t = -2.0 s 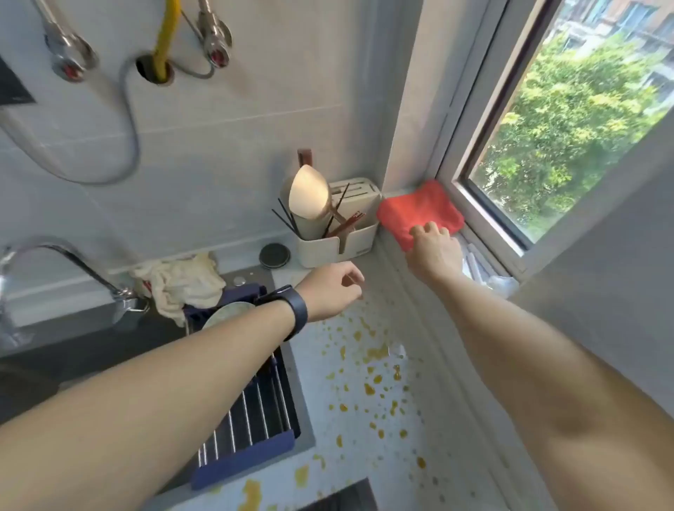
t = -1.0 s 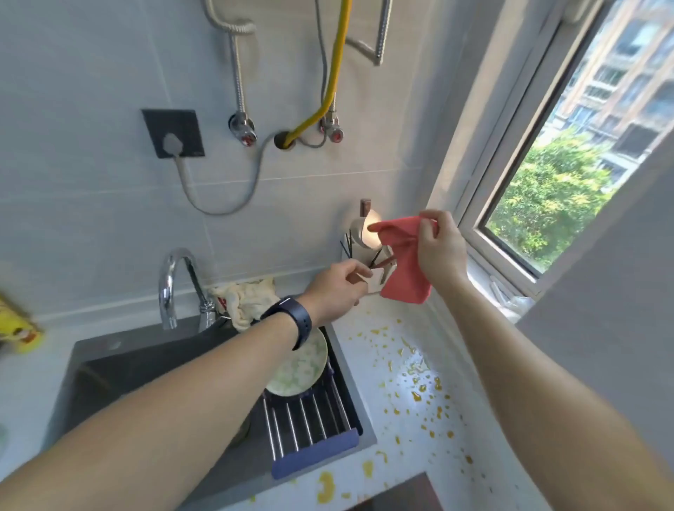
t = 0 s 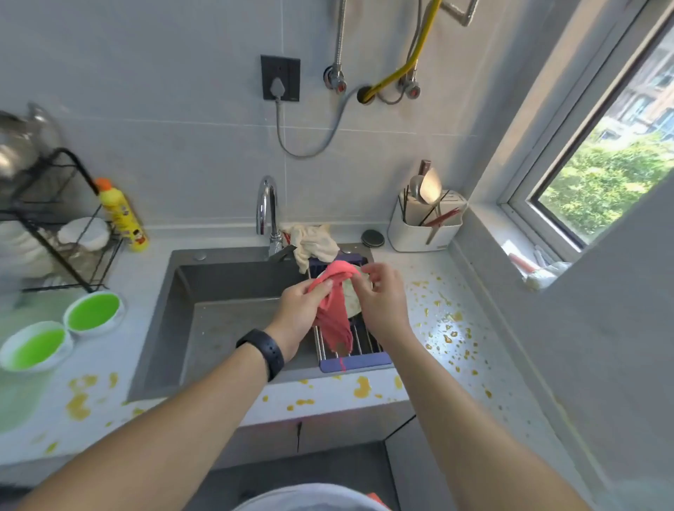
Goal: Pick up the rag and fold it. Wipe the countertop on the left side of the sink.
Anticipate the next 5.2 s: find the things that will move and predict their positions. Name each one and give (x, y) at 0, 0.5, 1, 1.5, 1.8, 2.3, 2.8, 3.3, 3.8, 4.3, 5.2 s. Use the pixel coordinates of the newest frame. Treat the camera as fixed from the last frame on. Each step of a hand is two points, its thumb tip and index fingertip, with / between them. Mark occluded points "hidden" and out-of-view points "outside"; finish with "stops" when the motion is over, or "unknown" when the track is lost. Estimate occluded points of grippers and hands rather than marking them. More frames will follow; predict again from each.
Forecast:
red cleaning rag: (335, 303) (314, 357) (222, 386) (114, 441) (116, 460) (142, 401) (101, 365) (43, 436) (38, 445) (83, 411) (95, 386)
left hand: (332, 282)/(335, 294) (298, 352)/(321, 357) (162, 386)/(178, 400) (8, 430)/(23, 438) (3, 436)/outside (25, 385)/(49, 412) (75, 327)/(118, 335) (23, 437)/(34, 383) (8, 423)/(3, 427) (17, 424)/(35, 413) (23, 425)/(33, 406)
right hand: (355, 275)/(358, 271) (315, 355)/(327, 364) (277, 356)/(273, 358) (193, 376)/(183, 381) (195, 375)/(192, 391) (205, 315)/(212, 345) (95, 345)/(93, 331) (78, 406)/(41, 398) (84, 403)/(79, 396) (63, 419)/(89, 390) (70, 396)/(94, 363)

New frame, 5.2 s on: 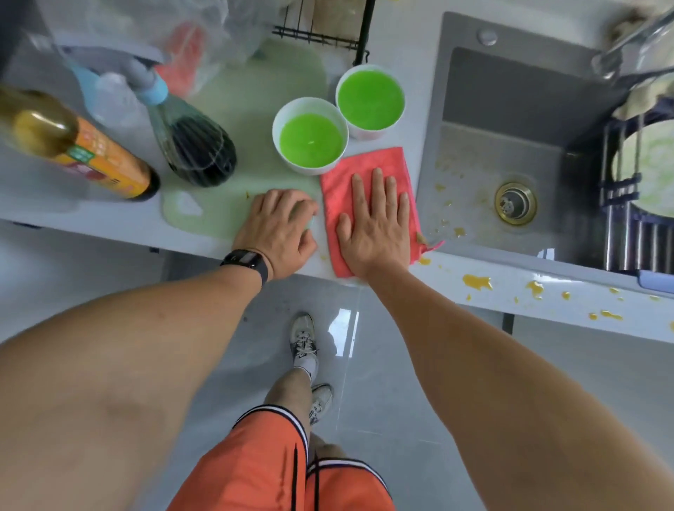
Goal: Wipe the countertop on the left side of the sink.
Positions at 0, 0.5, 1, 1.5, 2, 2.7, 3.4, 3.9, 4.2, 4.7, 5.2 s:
red cleaning rag: (370, 211) (354, 247) (398, 256) (368, 253) (387, 225) (442, 271) (502, 286) (504, 280) (521, 287) (521, 291) (561, 299)
left hand: (304, 234)/(306, 213) (302, 218)/(300, 207) (299, 220)/(304, 208) (301, 223)/(305, 207) (300, 223)/(304, 207) (378, 242)/(387, 233) (459, 232)/(444, 236) stops
right hand: (346, 215)/(363, 178) (324, 243)/(345, 222) (370, 256)/(380, 218) (337, 243)/(359, 209) (357, 208)/(379, 174) (415, 264)/(430, 229) (489, 254)/(493, 243) (501, 240)/(491, 247) (501, 283)/(521, 254) (510, 256)/(512, 240) (551, 276)/(570, 248)

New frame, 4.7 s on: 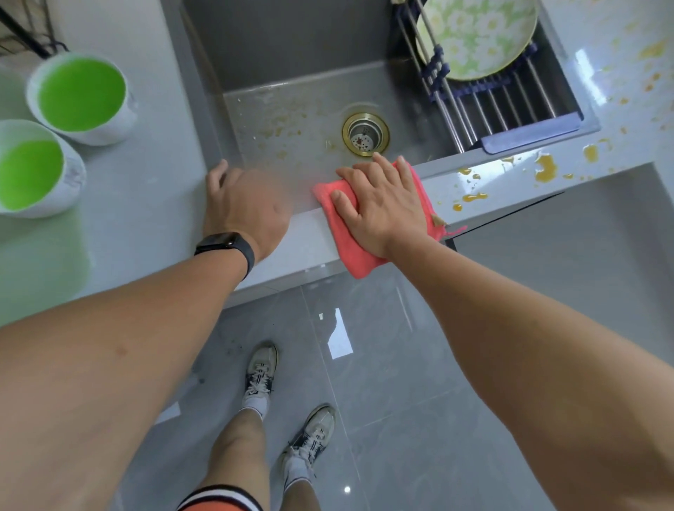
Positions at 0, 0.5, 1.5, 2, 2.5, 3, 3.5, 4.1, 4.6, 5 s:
red cleaning rag: (377, 218) (417, 205) (442, 197) (418, 202) (457, 189) (353, 218) (459, 186) (501, 173) (512, 169) (535, 163)
left hand: (273, 188)/(270, 196) (272, 188)/(268, 202) (274, 191)/(271, 200) (275, 190)/(274, 198) (276, 191)/(277, 194) (273, 188)/(273, 195) (272, 190)/(273, 198) (272, 190)/(275, 199) (278, 190)/(268, 190) (419, 158)/(417, 141)
right hand: (339, 189)/(345, 171) (390, 187)/(399, 150) (413, 176)/(425, 141) (393, 207)/(393, 164) (430, 180)/(447, 141) (325, 228)/(327, 186) (432, 177)/(443, 141) (488, 167)/(495, 133) (491, 167)/(500, 130) (516, 164)/(513, 130)

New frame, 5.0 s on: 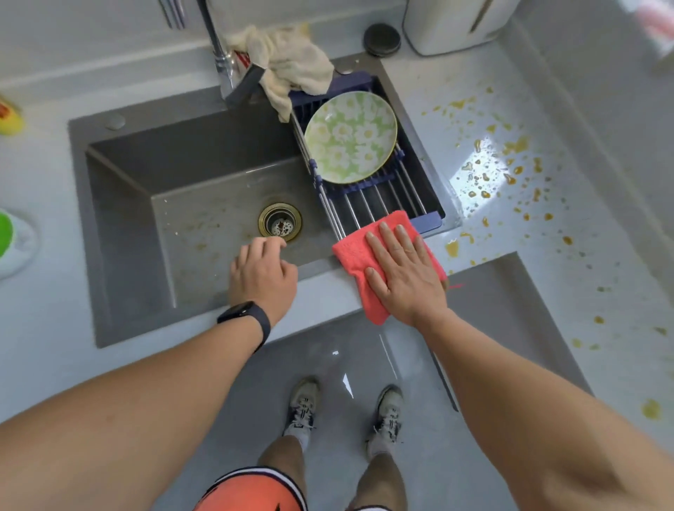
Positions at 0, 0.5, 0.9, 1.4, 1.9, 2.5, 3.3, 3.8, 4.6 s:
red cleaning rag: (391, 264) (452, 244) (470, 234) (464, 213) (439, 169) (428, 133) (468, 175) (436, 97) (470, 193)
left hand: (280, 268)/(280, 251) (398, 212)/(392, 207) (395, 212)/(387, 214) (394, 214)/(389, 218) (392, 215)/(390, 221) (391, 215)/(389, 220) (394, 216)/(390, 223) stops
right hand: (369, 268)/(373, 234) (431, 247)/(430, 213) (449, 234)/(449, 201) (441, 203)/(439, 173) (419, 159)/(415, 130) (406, 119)/(399, 94) (451, 163)/(457, 136) (421, 83)/(427, 62) (454, 184)/(458, 157)

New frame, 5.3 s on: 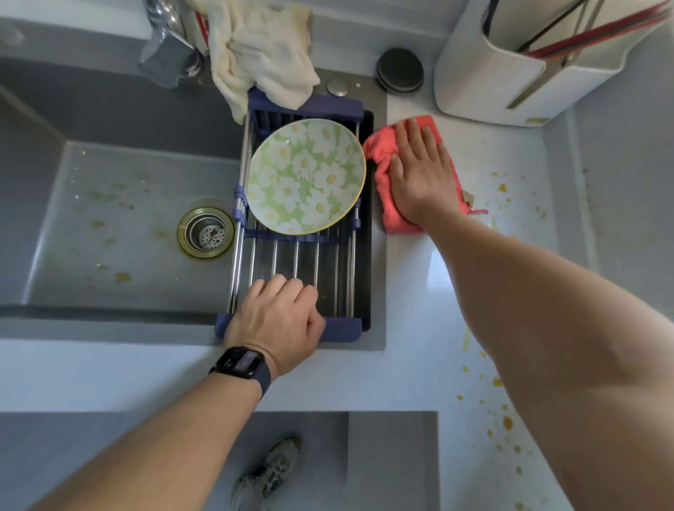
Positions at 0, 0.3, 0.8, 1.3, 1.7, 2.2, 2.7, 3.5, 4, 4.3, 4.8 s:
red cleaning rag: (415, 174) (414, 146) (420, 241) (472, 324) (494, 284) (491, 190) (489, 181) (518, 260) (514, 184) (513, 182) (523, 351)
left hand: (305, 302)/(300, 312) (305, 302)/(299, 312) (304, 303)/(297, 312) (344, 278)/(346, 258) (391, 259)/(380, 238) (391, 256)/(381, 234) (391, 256)/(382, 234) (391, 256)/(382, 233) (388, 256)/(380, 231) (392, 254)/(380, 230) (397, 258)/(384, 233)
right hand: (396, 156)/(403, 125) (395, 127)/(403, 97) (401, 227)/(416, 197) (457, 303)/(479, 270) (482, 263)/(506, 234) (481, 165)/(505, 146) (482, 159)/(506, 139) (506, 241)/(522, 213) (510, 162)/(530, 140) (507, 162)/(529, 144) (518, 325)/(547, 304)

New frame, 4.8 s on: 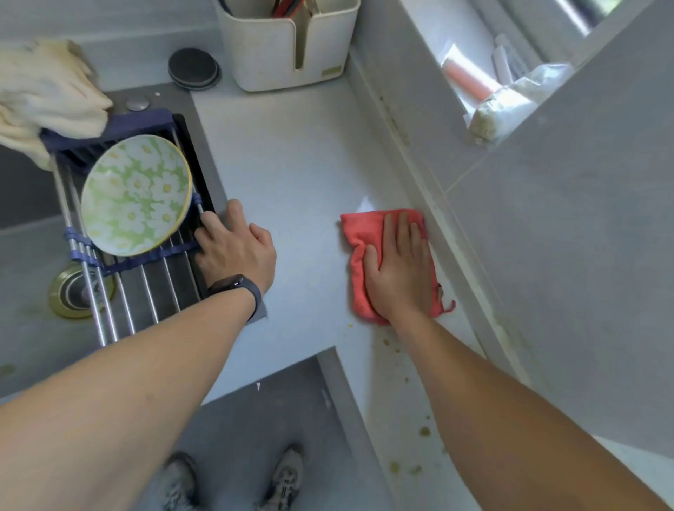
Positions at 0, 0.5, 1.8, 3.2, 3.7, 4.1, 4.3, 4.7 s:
red cleaning rag: (391, 264) (386, 278) (379, 292) (381, 128) (396, 166) (371, 264) (372, 233) (364, 197)
right hand: (373, 245)/(395, 218) (368, 262)/(388, 230) (362, 283)/(370, 250) (382, 140)/(368, 135) (393, 168)/(389, 147) (356, 265)/(359, 238) (357, 232)/(358, 205) (347, 202)/(349, 176)

